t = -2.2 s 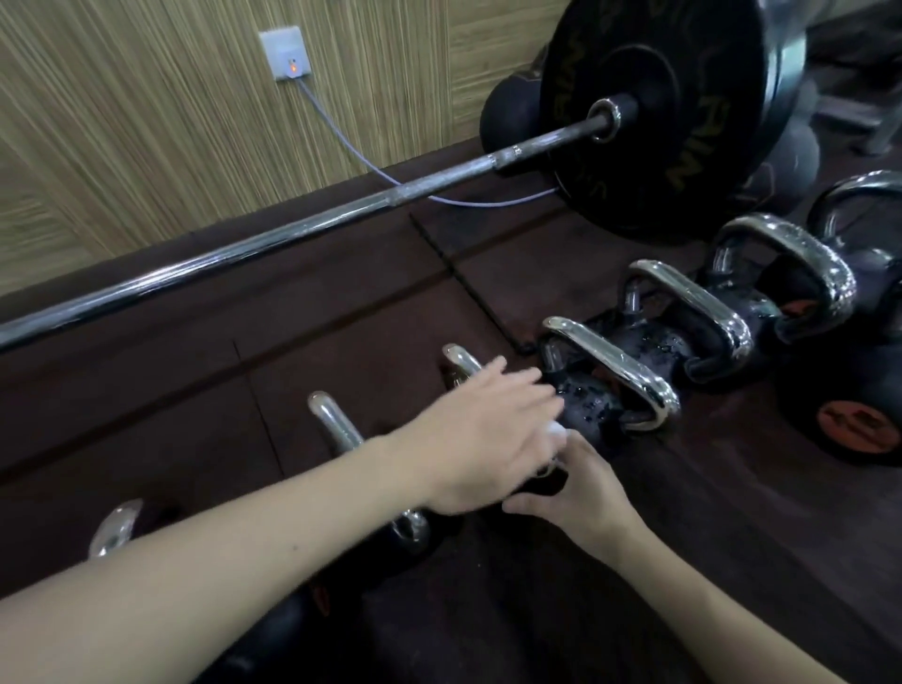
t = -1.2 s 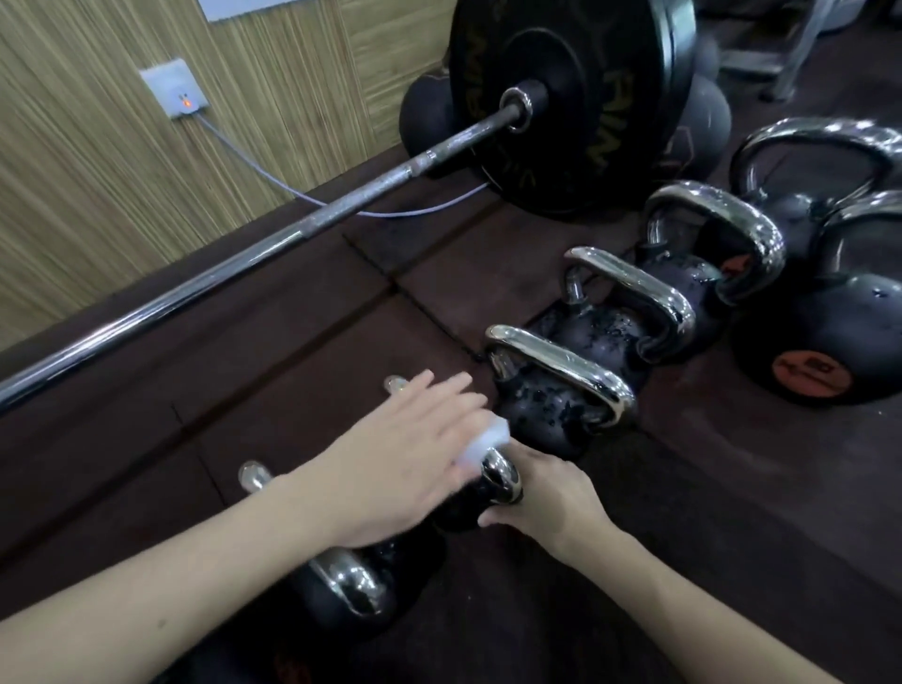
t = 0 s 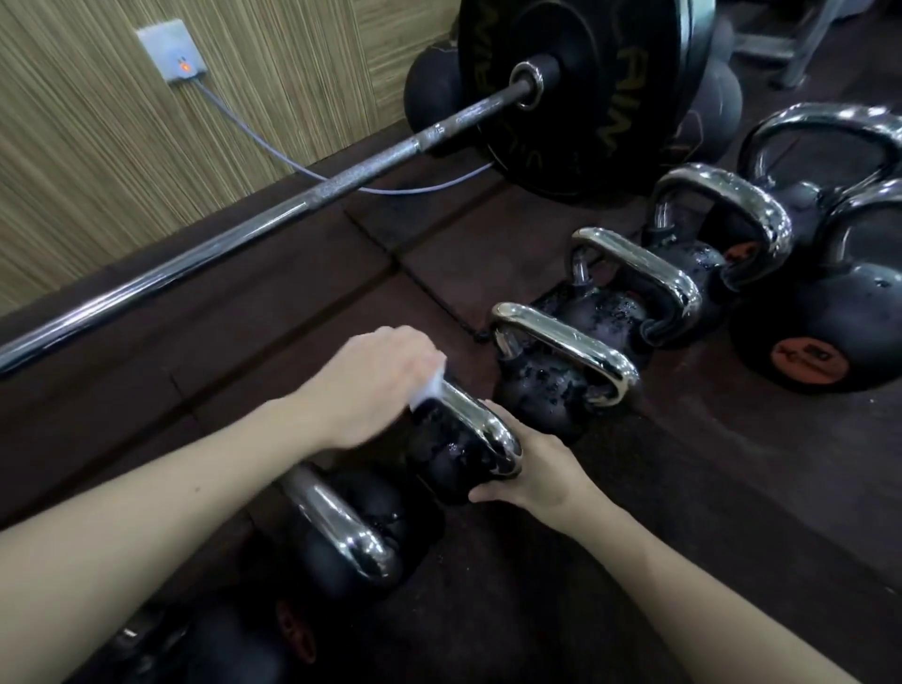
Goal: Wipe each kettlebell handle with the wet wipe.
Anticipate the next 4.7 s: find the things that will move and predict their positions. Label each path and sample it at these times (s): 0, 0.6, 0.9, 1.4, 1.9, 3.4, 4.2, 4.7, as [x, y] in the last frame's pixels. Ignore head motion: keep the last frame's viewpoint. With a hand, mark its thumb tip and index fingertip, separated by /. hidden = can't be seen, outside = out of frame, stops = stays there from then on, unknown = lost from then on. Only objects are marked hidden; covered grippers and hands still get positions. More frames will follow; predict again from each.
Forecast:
white wet wipe: [430, 386] [436, 383] [421, 347] [497, 281] [566, 340] [658, 402] [604, 358] [608, 364]
left hand: [431, 362]/[413, 393] [421, 353]/[422, 383] [403, 322]/[416, 368] [494, 251]/[491, 296] [552, 321]/[555, 347] [642, 389]/[627, 394] [599, 321]/[582, 350] [604, 329]/[584, 354]
right hand: [469, 503]/[479, 397] [472, 503]/[484, 394] [491, 507]/[482, 405] [586, 455]/[606, 376] [571, 439]/[575, 356] [596, 409]/[579, 388] [572, 440]/[575, 357] [575, 450]/[572, 354]

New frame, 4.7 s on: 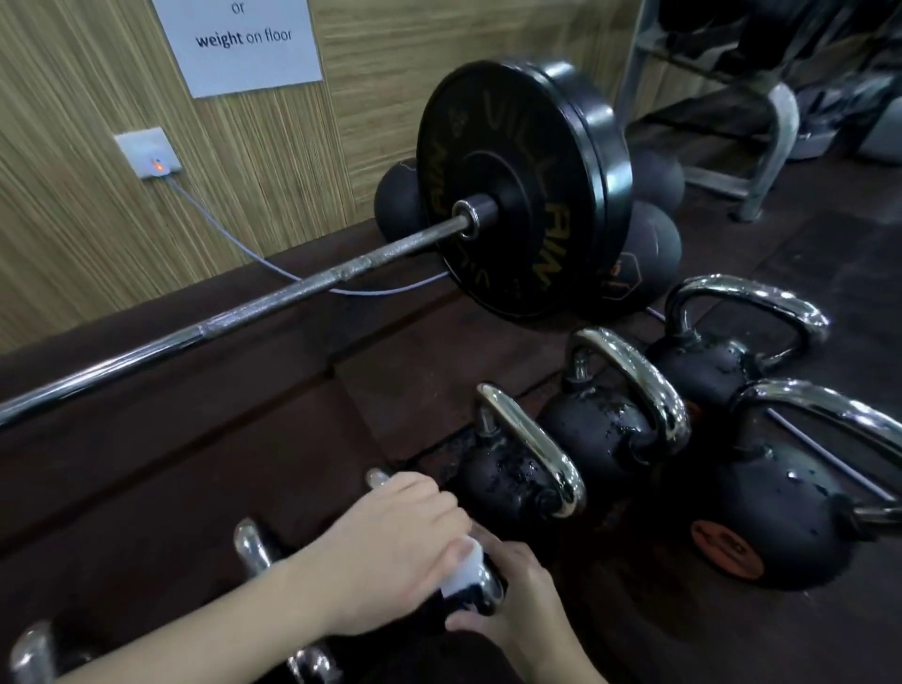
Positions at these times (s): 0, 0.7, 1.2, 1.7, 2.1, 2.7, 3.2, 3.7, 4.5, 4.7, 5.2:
white wet wipe: [464, 567] [417, 489] [448, 541] [491, 591] [400, 465] [572, 474] [583, 485] [503, 380] [594, 511] [561, 455] [586, 511]
left hand: [462, 526]/[446, 545] [416, 472]/[399, 505] [445, 524]/[445, 542] [482, 586]/[482, 564] [385, 446]/[385, 488] [568, 448]/[570, 436] [553, 463]/[545, 476] [492, 383]/[478, 402] [580, 481]/[556, 485] [545, 429]/[530, 440] [580, 492]/[561, 483]
right hand: [447, 642]/[463, 517] [446, 637]/[462, 520] [448, 632]/[465, 521] [448, 624]/[462, 537] [475, 604]/[479, 533] [518, 530]/[544, 468] [521, 524]/[545, 474] [519, 529]/[546, 465] [532, 512]/[543, 481] [520, 526]/[545, 473] [529, 522]/[538, 476]

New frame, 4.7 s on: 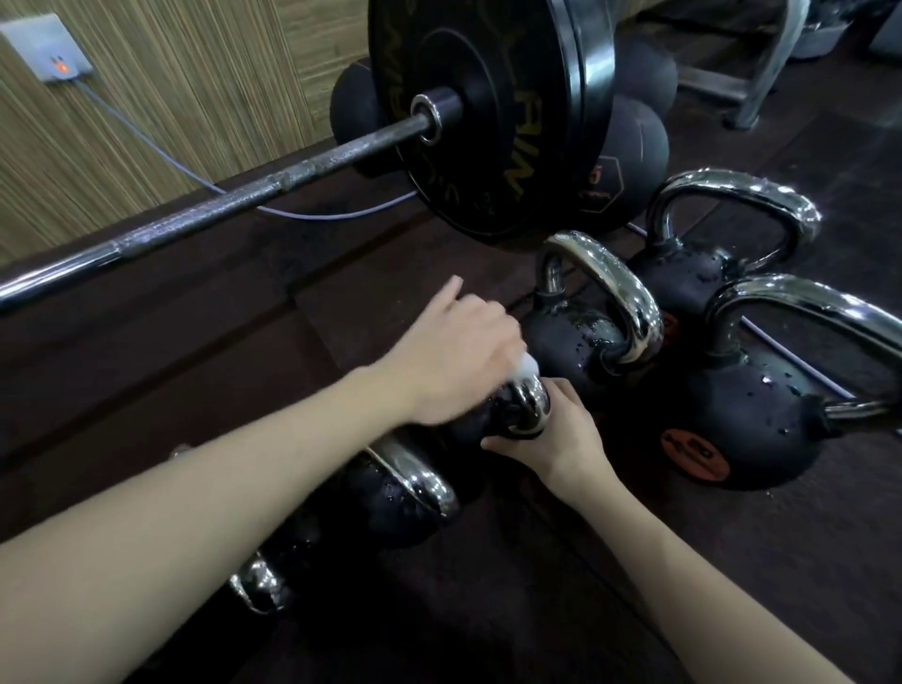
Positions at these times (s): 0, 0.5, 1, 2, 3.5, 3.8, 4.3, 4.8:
white wet wipe: [524, 368] [549, 423] [487, 320] [467, 240] [594, 240] [614, 264] [583, 227] [654, 318]
left hand: [507, 341]/[493, 355] [542, 404]/[525, 398] [476, 307]/[477, 339] [445, 208]/[446, 240] [579, 237]/[568, 258] [598, 247]/[584, 271] [573, 221]/[566, 247] [653, 372]/[637, 363]
right hand: [485, 444]/[513, 391] [493, 438]/[505, 395] [483, 446]/[513, 383] [540, 427]/[565, 401] [581, 387]/[613, 345] [581, 391]/[610, 354] [585, 391]/[612, 352] [612, 379]/[624, 379]

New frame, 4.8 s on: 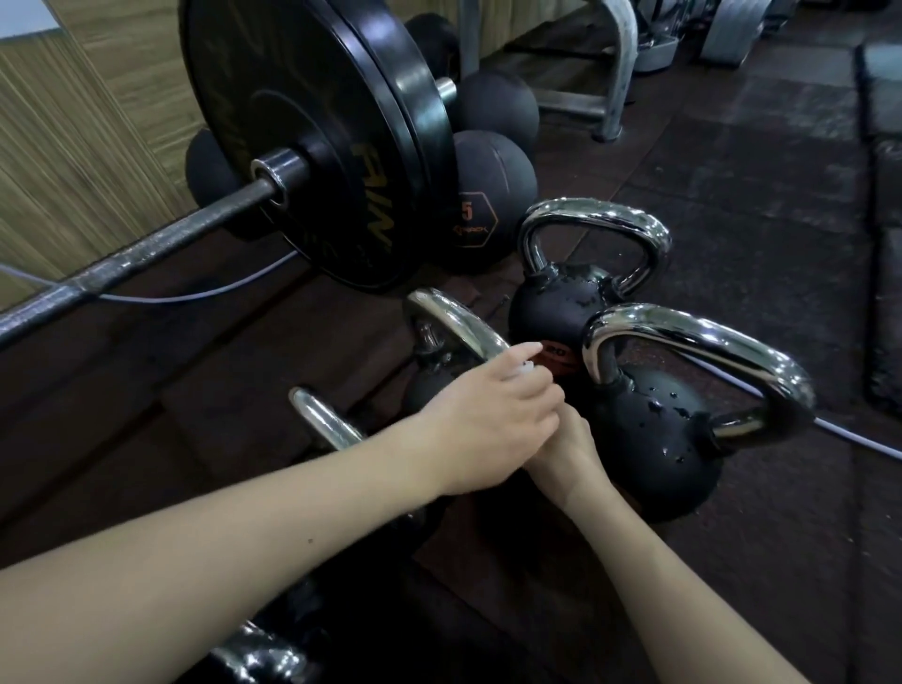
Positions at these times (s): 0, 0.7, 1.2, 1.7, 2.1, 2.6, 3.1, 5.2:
white wet wipe: [527, 367] [539, 399] [476, 314] [549, 261] [773, 378] [744, 346] [682, 335] [645, 315]
left hand: [535, 429]/[523, 417] [522, 369]/[500, 375] [475, 292]/[477, 335] [536, 249]/[549, 277] [780, 344]/[761, 327] [709, 319]/[676, 349] [664, 308]/[657, 321] [629, 290]/[632, 333]
right hand: [510, 431]/[519, 431] [479, 449]/[509, 396] [527, 501]/[540, 431] [696, 490]/[747, 421] [674, 486]/[695, 423] [683, 484]/[709, 415] [680, 484]/[692, 417] outside/[624, 572]

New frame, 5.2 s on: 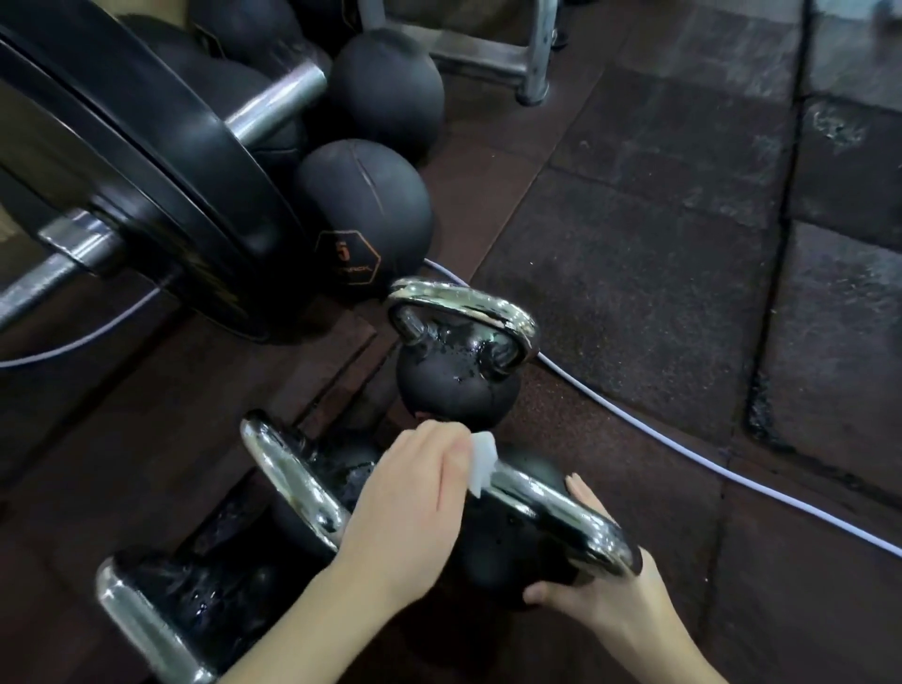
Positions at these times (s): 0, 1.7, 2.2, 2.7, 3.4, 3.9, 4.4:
white wet wipe: [482, 460] hidden [415, 268] [537, 338] [517, 301] [405, 271] [541, 337]

